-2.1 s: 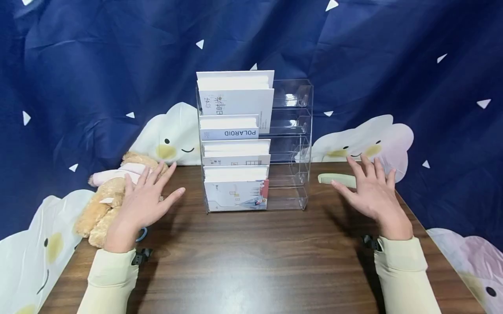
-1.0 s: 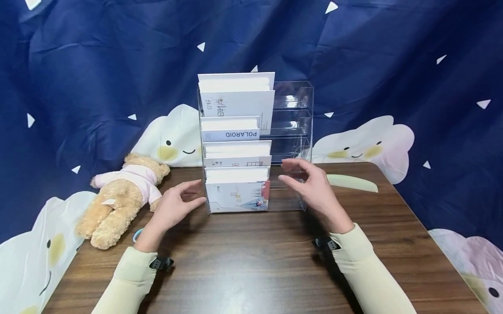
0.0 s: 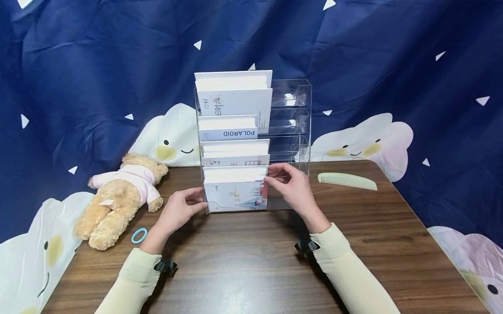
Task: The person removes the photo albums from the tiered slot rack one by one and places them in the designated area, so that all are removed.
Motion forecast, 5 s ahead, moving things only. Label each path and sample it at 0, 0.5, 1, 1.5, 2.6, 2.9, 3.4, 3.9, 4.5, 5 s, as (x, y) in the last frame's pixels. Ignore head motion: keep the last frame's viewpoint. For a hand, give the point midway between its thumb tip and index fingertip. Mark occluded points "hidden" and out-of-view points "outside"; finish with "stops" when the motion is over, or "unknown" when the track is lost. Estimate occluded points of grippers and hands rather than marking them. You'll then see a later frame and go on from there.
white photo album with blue and pink illustration: (235, 192) (235, 192) (235, 193) (235, 193) (247, 187) (250, 188) (260, 191) (280, 193) (313, 198) (337, 203)
right hand: (271, 173) (271, 177) (270, 178) (270, 179) (284, 173) (287, 174) (298, 178) (320, 181) (359, 188) (384, 195)

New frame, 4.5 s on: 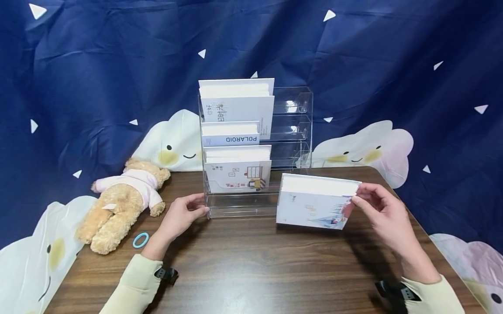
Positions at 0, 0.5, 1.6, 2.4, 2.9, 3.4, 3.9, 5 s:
white photo album with blue and pink illustration: (314, 204) (338, 209) (356, 220) (353, 218) (351, 217) stops
right hand: (360, 194) (385, 202) (399, 215) (394, 207) (390, 202) (388, 199) (383, 199) (380, 201)

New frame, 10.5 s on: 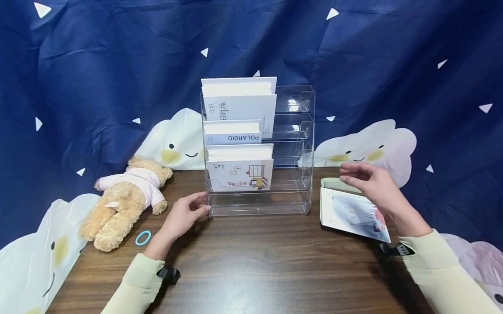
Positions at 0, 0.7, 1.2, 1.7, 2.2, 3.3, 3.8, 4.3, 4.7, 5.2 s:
right hand: (346, 172) (316, 165) (303, 161) (290, 156) (280, 156) (276, 158) (276, 158) (277, 157) (281, 154) (286, 153)

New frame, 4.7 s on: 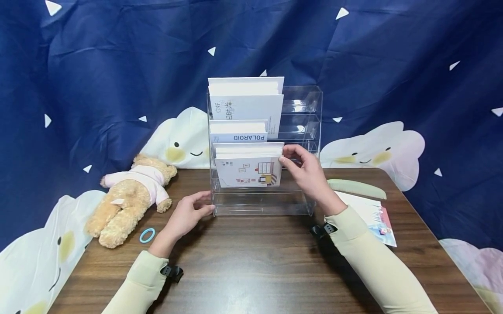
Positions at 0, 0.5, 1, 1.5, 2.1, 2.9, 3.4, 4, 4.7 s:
white photo album with yellow room illustration: (248, 167) (252, 164) (259, 166) (256, 176) (254, 182) (248, 200) (245, 211) (241, 227) (238, 240)
right hand: (286, 155) (292, 154) (298, 154) (297, 163) (294, 170) (288, 187) (284, 196) (278, 209) (275, 222)

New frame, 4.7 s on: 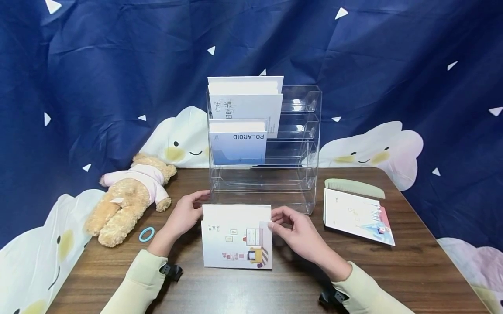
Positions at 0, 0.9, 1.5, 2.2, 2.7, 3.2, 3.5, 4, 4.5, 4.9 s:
white photo album with yellow room illustration: (237, 239) (235, 243) (234, 248) (234, 251) (231, 253) stops
right hand: (274, 221) (273, 219) (273, 221) (271, 224) (268, 226) (265, 229) stops

